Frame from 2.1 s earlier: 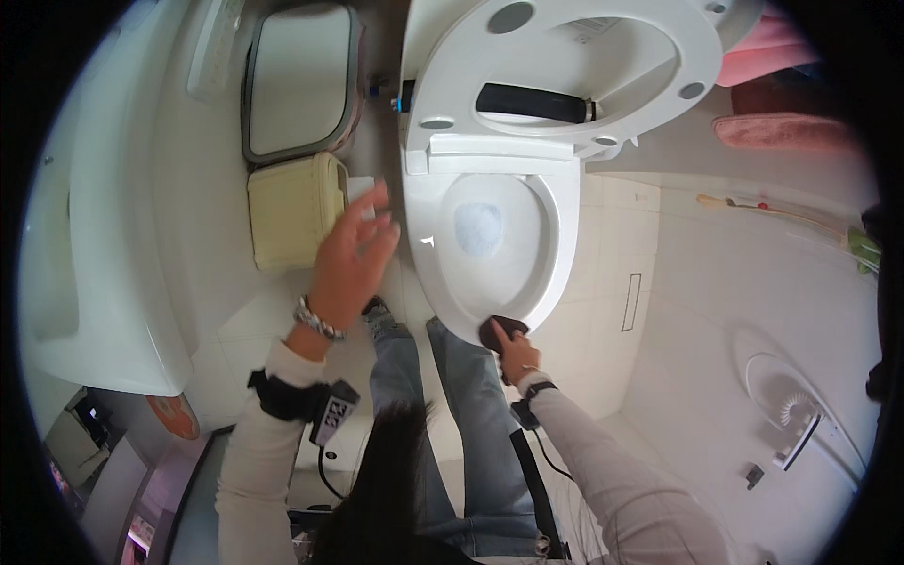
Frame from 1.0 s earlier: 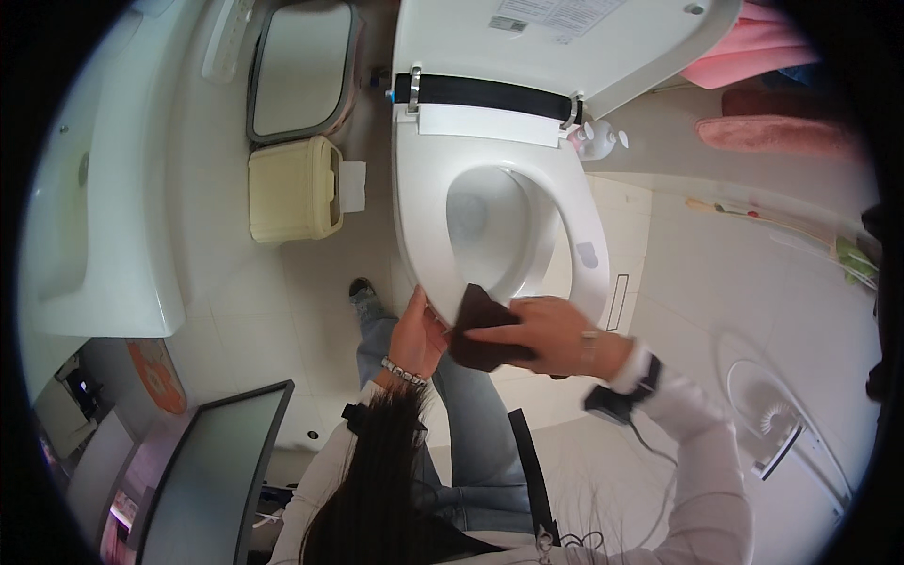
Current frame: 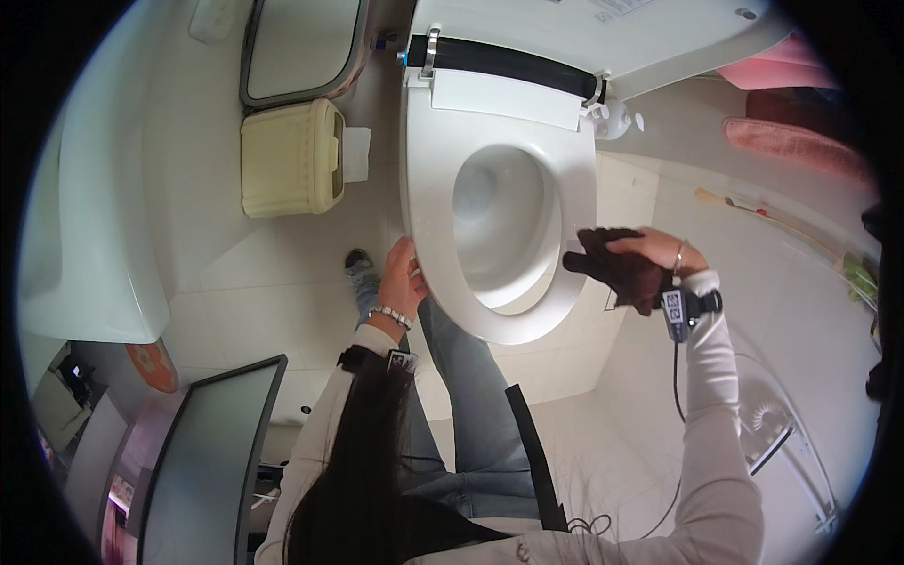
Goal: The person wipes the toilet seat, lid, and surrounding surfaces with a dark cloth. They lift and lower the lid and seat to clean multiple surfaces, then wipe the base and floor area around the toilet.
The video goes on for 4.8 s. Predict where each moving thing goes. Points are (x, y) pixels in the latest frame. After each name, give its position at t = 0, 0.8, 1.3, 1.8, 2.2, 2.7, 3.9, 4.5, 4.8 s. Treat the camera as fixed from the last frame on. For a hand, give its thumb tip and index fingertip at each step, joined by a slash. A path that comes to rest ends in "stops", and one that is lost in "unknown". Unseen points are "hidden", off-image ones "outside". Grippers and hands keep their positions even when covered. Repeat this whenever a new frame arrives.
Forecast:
dark brown cloth: (619, 266) (556, 350) (551, 350) (554, 350) (562, 345) (591, 317) (516, 116) (566, 311) (564, 312)
white toilet seat: (500, 226) (500, 225) (498, 225) (499, 226) (488, 224) (494, 227) (484, 220) (491, 225) (478, 224)
left hand: (407, 239)/(417, 239) (541, 271)/(532, 248) (475, 231)/(453, 196) (466, 265)/(465, 222) (433, 282)/(420, 274) (435, 278)/(426, 277) (432, 273)/(417, 282) (437, 267)/(424, 253) (496, 278)/(494, 283)
right hand: (610, 247)/(607, 255) (572, 314)/(535, 316) (568, 313)/(528, 320) (567, 317)/(529, 317) (560, 325)/(553, 313) (591, 294)/(593, 289) (508, 148)/(508, 114) (569, 273)/(555, 285) (569, 276)/(554, 285)

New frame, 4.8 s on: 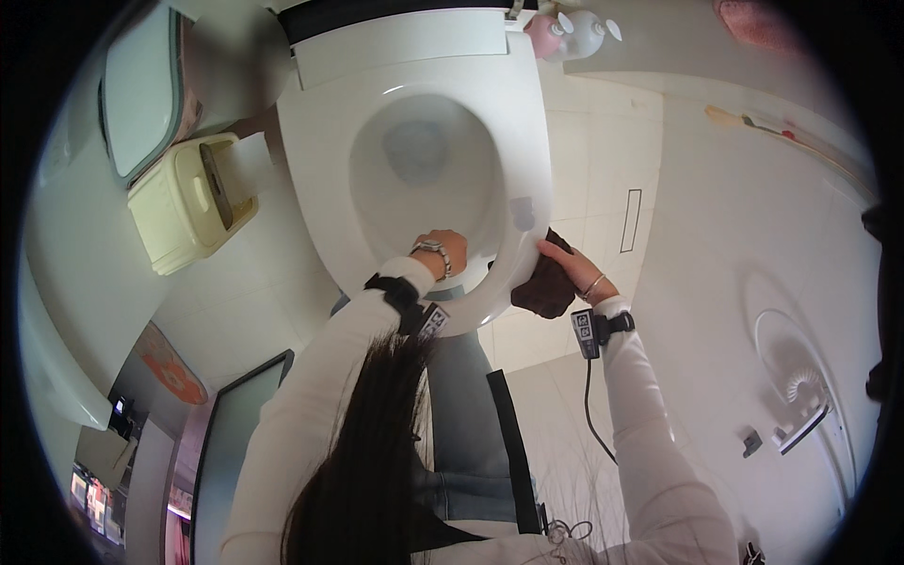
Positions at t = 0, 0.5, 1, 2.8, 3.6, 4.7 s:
dark brown cloth: (544, 284) (541, 281) (550, 263) (418, 51) (323, 87) (503, 58)
white toilet seat: (422, 194) (420, 190) (420, 183) (412, 177) stops
left hand: (457, 252)/(458, 256) (433, 207)/(411, 180) (445, 297)/(428, 276) (370, 238)/(331, 204) (384, 244)/(342, 202) (365, 239)/(321, 205)
right hand: (541, 240)/(531, 250) (537, 242)/(528, 250) (542, 237)/(541, 240) (401, 68)/(390, 29) (289, 104)/(306, 72) (488, 53)/(509, 20)

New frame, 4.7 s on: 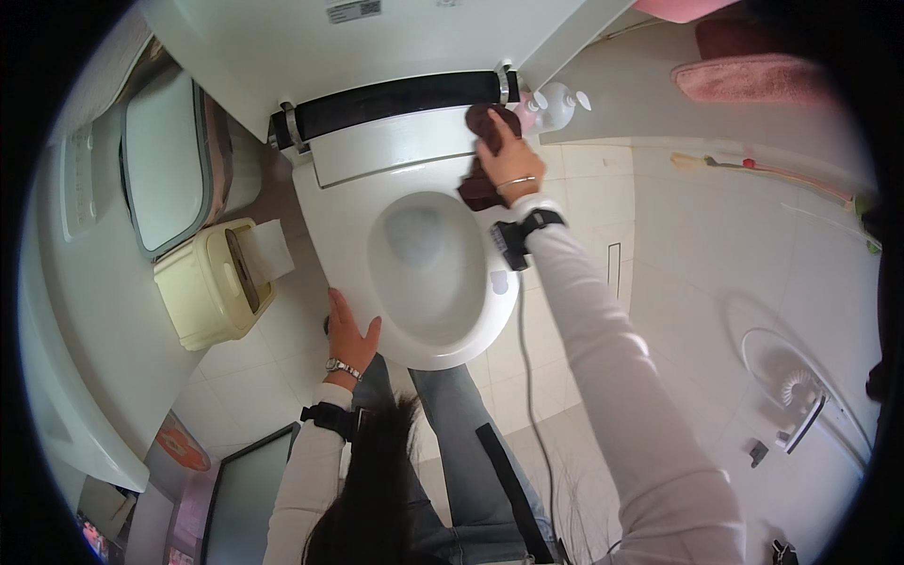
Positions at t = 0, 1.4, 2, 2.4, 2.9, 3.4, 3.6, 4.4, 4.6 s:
dark brown cloth: (489, 148) (341, 236) (441, 213) (396, 138) (495, 102) (318, 142) (319, 142) (320, 109) (376, 102)
left hand: (375, 320)/(333, 288) (347, 320)/(315, 296) (368, 328)/(343, 296) (368, 319)/(339, 292) (370, 325)/(337, 292) (375, 322)/(343, 290) (371, 315)/(340, 288) (248, 126)/(215, 72) (246, 125)/(209, 68)
right hand: (476, 144)/(492, 111) (333, 279)/(318, 246) (439, 245)/(433, 207) (404, 164)/(382, 134) (477, 109)/(518, 77) (328, 168)/(319, 120) (314, 167)/(298, 141) (316, 127)/(293, 118) (386, 108)/(354, 88)

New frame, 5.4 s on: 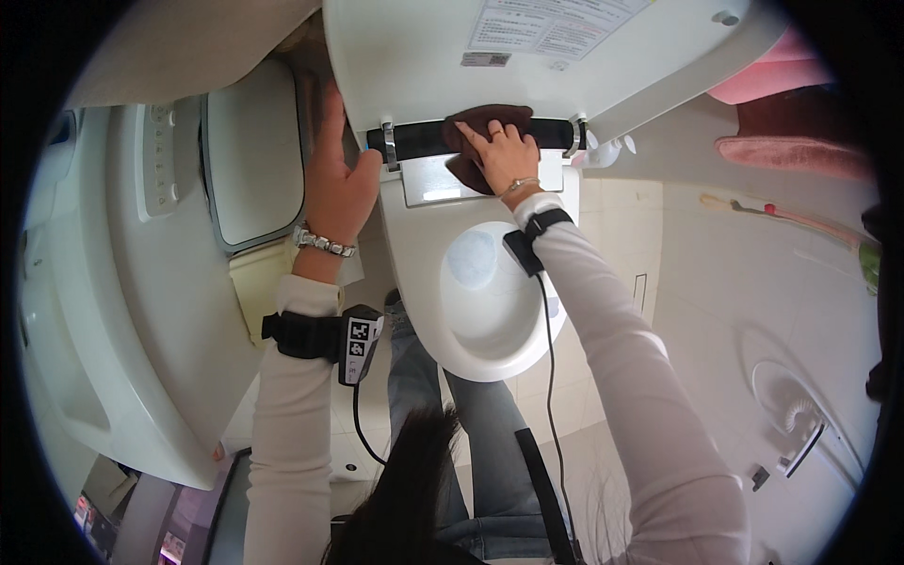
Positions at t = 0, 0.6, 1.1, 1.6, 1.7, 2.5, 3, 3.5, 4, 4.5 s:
dark brown cloth: (486, 138) (496, 139) (551, 142) (396, 139) (397, 138) (409, 151) (528, 147) (562, 136) (573, 133) (569, 131)
left hand: (363, 152)/(336, 83) (353, 150)/(326, 83) (354, 149)/(327, 84) (363, 155)/(337, 81) (363, 155)/(337, 80) (360, 154)/(332, 84) (350, 157)/(322, 84) (343, 157)/(314, 87) (348, 153)/(315, 81) (347, 147)/(307, 78)
right hand: (473, 148)/(453, 121) (489, 147)/(473, 120) (535, 144)/(554, 123) (380, 152)/(391, 121) (381, 156)/(384, 121) (404, 168)/(405, 129) (515, 154)/(523, 125) (546, 139)/(578, 110) (562, 139)/(566, 117) (556, 144)/(554, 126)

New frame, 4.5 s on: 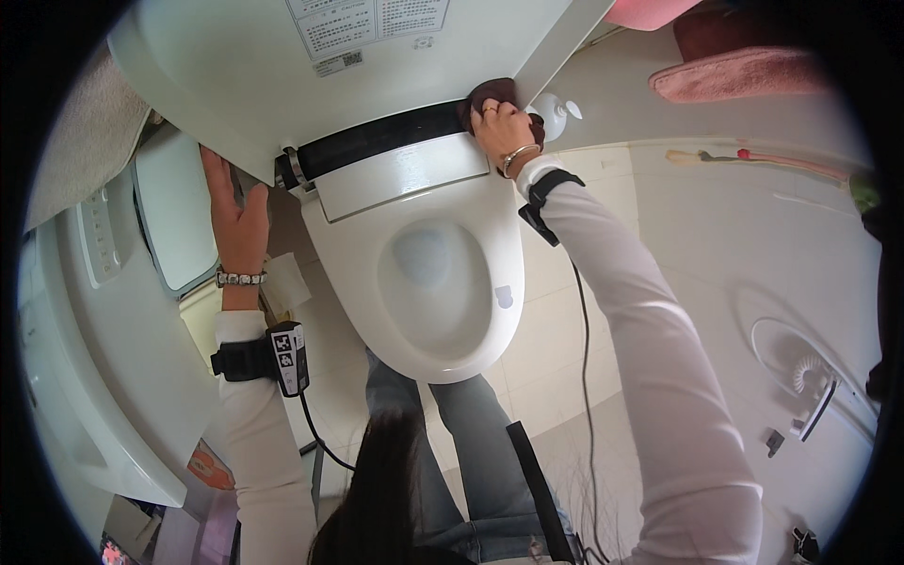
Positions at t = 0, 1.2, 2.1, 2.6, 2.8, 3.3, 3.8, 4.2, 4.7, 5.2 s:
dark brown cloth: (496, 110) (473, 143) (478, 49) (338, 114) (446, 98) (322, 25) (296, 45) outside (349, 31) outside
white toilet lid: (346, 59) (346, 59) (346, 59) (346, 59) (346, 59) outside outside outside outside outside
left hand: (256, 184)/(208, 135) (256, 189)/(210, 136) (269, 192)/(226, 137) (273, 186)/(232, 131) (267, 177)/(225, 111) (251, 166)/(215, 96) (250, 165)/(217, 97) (234, 116)/(204, 50) (240, 90)/(214, 18) (240, 112)/(213, 30)
right hand: (485, 126)/(480, 109) (493, 118)/(517, 106) (489, 15)/(541, 18) (332, 140)/(284, 129) (444, 114)/(396, 104) (286, 70)/outside (305, 81)/(245, 69) outside (353, 63)/(289, 24) outside

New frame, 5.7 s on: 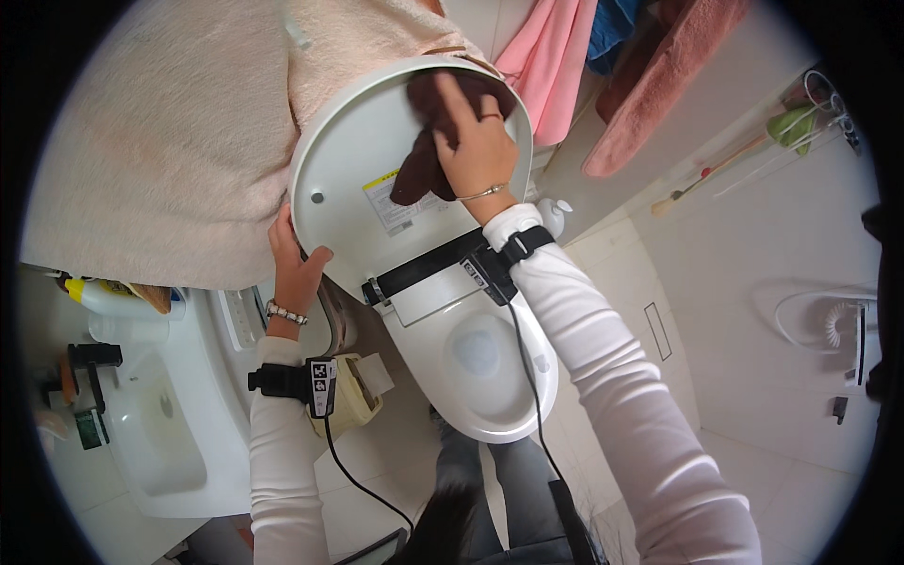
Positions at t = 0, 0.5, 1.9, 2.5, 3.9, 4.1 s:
dark brown cloth: (449, 120) (407, 131) (421, 151) (348, 192) (363, 222) (385, 231)
white toilet lid: (410, 169) (412, 169) (390, 174) (394, 178) (402, 177) (403, 175)
right hand: (440, 133)/(440, 81) (376, 173)/(377, 116) (449, 123)/(480, 115) (348, 206)/(323, 182) (347, 241)/(316, 216) (370, 248)/(332, 236)

